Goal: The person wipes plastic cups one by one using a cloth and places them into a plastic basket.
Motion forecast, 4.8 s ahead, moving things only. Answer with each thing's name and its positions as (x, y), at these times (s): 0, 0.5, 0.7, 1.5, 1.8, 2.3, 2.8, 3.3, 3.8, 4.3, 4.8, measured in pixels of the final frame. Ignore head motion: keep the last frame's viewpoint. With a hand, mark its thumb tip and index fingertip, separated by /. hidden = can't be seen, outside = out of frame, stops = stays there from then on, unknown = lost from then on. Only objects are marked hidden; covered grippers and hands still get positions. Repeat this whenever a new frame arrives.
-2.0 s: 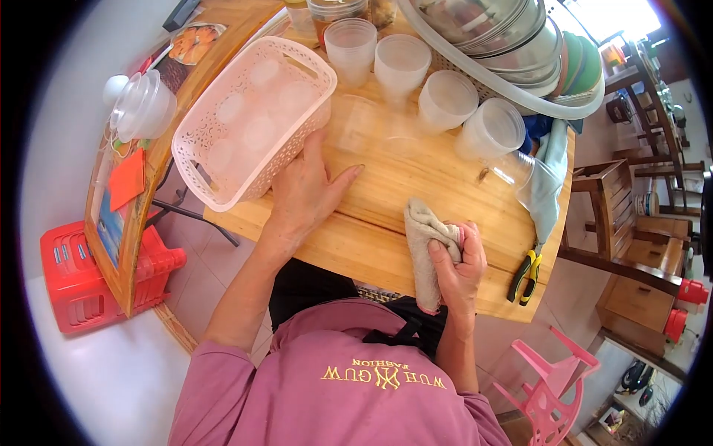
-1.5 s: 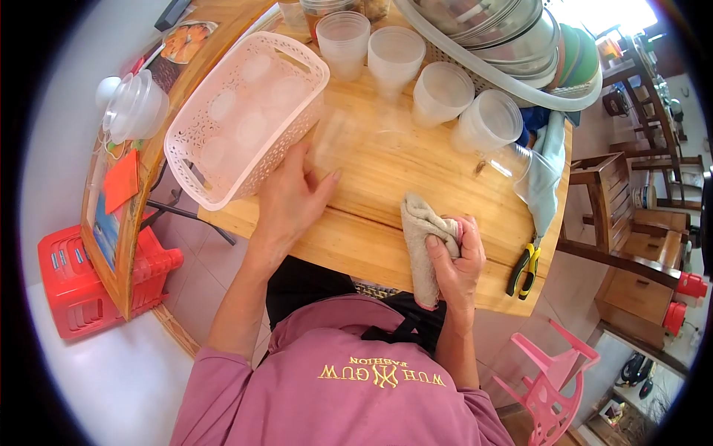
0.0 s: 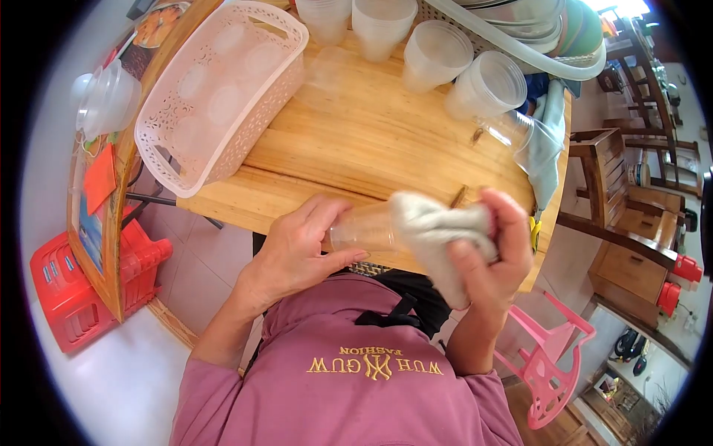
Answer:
beige cloth: (437, 236) (418, 230) (422, 224) (444, 236) (401, 244) (441, 211) (437, 213) (434, 211) (433, 211) (409, 209) (339, 206)
clear plastic cup: (363, 229) (377, 257) (382, 265) (361, 220) (373, 233) (354, 185) (321, 178) (203, 54) (218, 45) (231, 44) (231, 44)
left hand: (361, 256)/(347, 214) (360, 270)/(365, 228) (363, 278)/(369, 230) (351, 239)/(342, 191) (366, 234)/(357, 203) (339, 222)/(320, 164) (317, 237)/(272, 158) (177, 83)/(157, 35) (228, 51)/(219, 2) (449, 328)/(469, 296) (482, 365)/(485, 356)
right hand: (449, 238)/(481, 193) (419, 220)/(433, 183) (428, 201)/(434, 179) (462, 230)/(467, 185) (397, 240)/(421, 188) (457, 196)/(476, 175) (448, 199)/(470, 176) (446, 199)/(468, 176) (446, 198)/(468, 175) (418, 211)/(439, 181) (340, 198)/(352, 170)

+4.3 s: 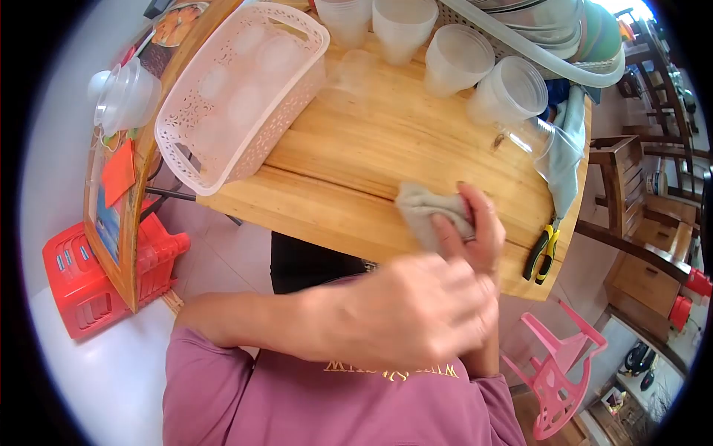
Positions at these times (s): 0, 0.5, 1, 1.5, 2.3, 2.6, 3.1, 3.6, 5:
beige cloth: (429, 214) (359, 208) (359, 206) (359, 206) (541, 226) (564, 209) (540, 295) (537, 269) (466, 250)
clear plastic cup: (558, 158) (558, 158) (558, 158) (558, 158) (558, 158) (562, 154) (525, 232) (427, 225) (410, 224)
left hand: (462, 335)/(483, 304) (493, 372)/(496, 364) (492, 368)/(488, 355) (494, 376)/(483, 360) (496, 381)/(465, 362) (470, 318)/(435, 312) (462, 265)/(468, 246) (417, 235)/(420, 196) (409, 241)/(407, 194)
right hand: (437, 216)/(459, 187) (360, 201)/(373, 173) (361, 200)/(376, 169) (361, 200)/(377, 170) (552, 201)/(573, 166) (575, 173)/(581, 153) (558, 285)/(559, 247) (553, 269)/(557, 217) (479, 253)/(486, 226)

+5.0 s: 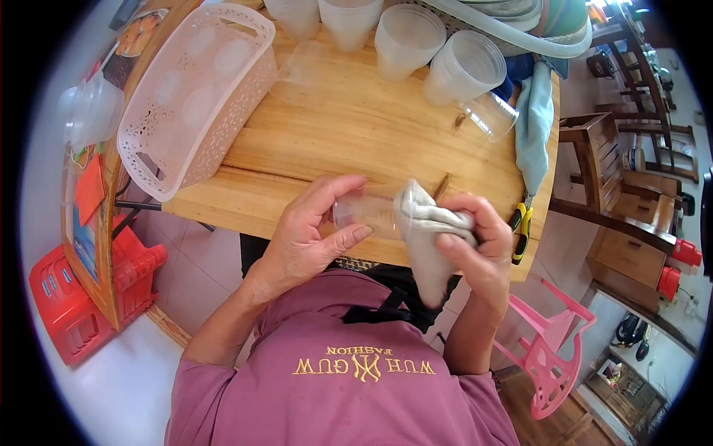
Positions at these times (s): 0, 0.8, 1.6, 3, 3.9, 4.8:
beige cloth: (429, 234) (395, 262) (444, 219) (427, 212) (426, 212) (433, 213)
clear plastic cup: (370, 212) (360, 207) (393, 225) (138, 112) (138, 148) (158, 137)
left hand: (366, 229)/(362, 180) (353, 220)/(343, 189) (367, 234)/(379, 203) (114, 145)/(94, 98) (130, 138)/(105, 119) (327, 188)/(319, 166)
right hand: (443, 236)/(448, 207) (403, 270)/(407, 244) (465, 208)/(471, 185) (441, 196)/(449, 183) (437, 197)/(446, 185) (447, 198)/(455, 186)

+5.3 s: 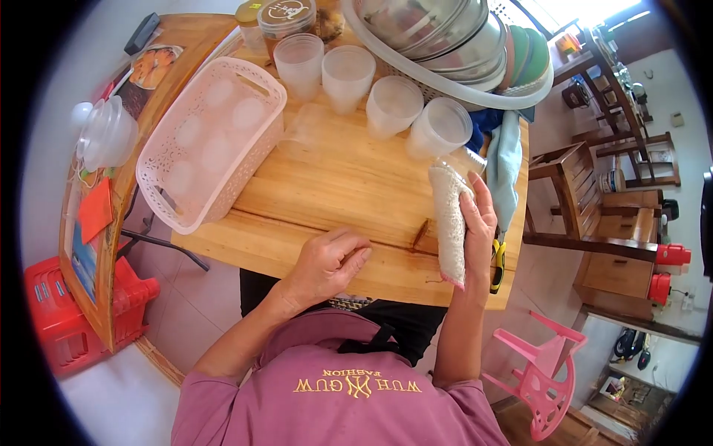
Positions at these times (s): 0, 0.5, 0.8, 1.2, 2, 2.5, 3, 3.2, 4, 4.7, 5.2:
beige cloth: (449, 217) (422, 284) (400, 296) (410, 271) (423, 259) (415, 258) (428, 271) (422, 281) (430, 265) (407, 256) (402, 256)
clear plastic cup: (467, 164) (410, 229) (370, 234) (362, 254) (356, 241) (392, 288) (367, 227) (361, 221) (370, 249) (349, 211) (355, 212)
left hand: (367, 253)/(365, 248) (356, 239)/(358, 207) (352, 240)/(354, 209) (350, 252)/(355, 228) (361, 259)/(358, 219) (373, 304)/(384, 260) (354, 269)/(343, 223) (348, 257)/(340, 215) (359, 267)/(356, 231) (326, 229)/(326, 210) (340, 233)/(329, 204)
right hand: (465, 194)/(471, 175) (432, 265)/(429, 244) (413, 284)/(409, 253) (415, 265)/(422, 225) (425, 257)/(446, 220) (412, 247)/(417, 224) (434, 253)/(434, 229) (424, 269)/(425, 243) (436, 244)/(446, 220) (414, 248)/(429, 224) (409, 249)/(425, 226)

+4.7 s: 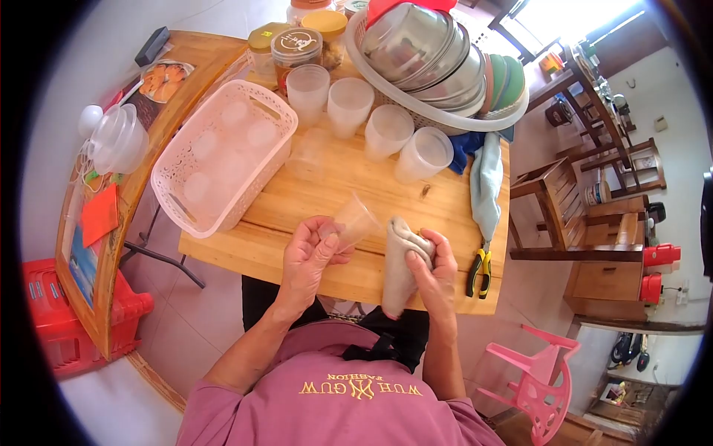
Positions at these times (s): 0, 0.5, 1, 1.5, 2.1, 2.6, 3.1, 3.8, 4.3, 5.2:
clear plastic cup: (350, 224) (354, 225) (356, 241) (371, 256) (250, 159) (214, 98) (234, 111) stops
clear plastic cup: (310, 151) (310, 151) (310, 151) (310, 151) (310, 151) (310, 151) (310, 151) (311, 153) (352, 225) (359, 243)
left hand: (333, 236)/(331, 221) (344, 241)/(333, 216) (340, 237)/(341, 217) (354, 250)/(353, 230) (226, 174)/(207, 133) (219, 92)/(207, 65) (225, 91)/(214, 70) (325, 172)/(317, 153) (339, 233)/(339, 229) (339, 227)/(342, 220)
right hand: (408, 254)/(420, 234) (404, 256)/(417, 236) (414, 254)/(423, 234) (394, 253)/(412, 221) (416, 242)/(430, 223) (414, 243)/(430, 224) (414, 242)/(429, 223) (411, 248)/(428, 226) (412, 250)/(430, 224) (400, 247)/(403, 225)

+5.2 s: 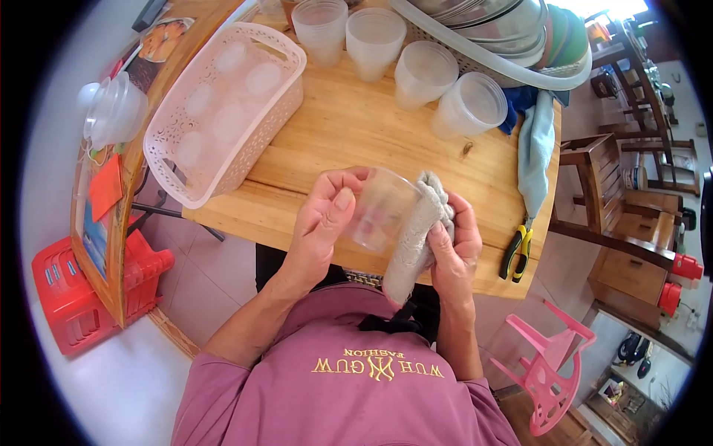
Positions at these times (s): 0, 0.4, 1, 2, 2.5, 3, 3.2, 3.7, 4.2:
beige cloth: (419, 232) (447, 233) (399, 248) (423, 232) (428, 237) (434, 233) (425, 233) (424, 233) (420, 236)
clear plastic cup: (382, 210) (356, 211) (380, 233) (379, 211) (352, 199) (362, 204) (356, 187) (211, 121) (194, 73)
left hand: (354, 196)/(359, 184) (358, 219)/(349, 178) (370, 216)/(374, 207) (378, 238)/(378, 183) (369, 220)/(345, 169) (353, 210)/(370, 162) (354, 205)/(350, 147) (213, 149)/(185, 90) (207, 63)/(176, 45)
right hand: (432, 222)/(438, 192) (450, 233)/(471, 194) (391, 239)/(417, 187) (432, 220)/(445, 196) (437, 225)/(445, 202) (439, 223)/(449, 201) (434, 224)/(445, 202) stops

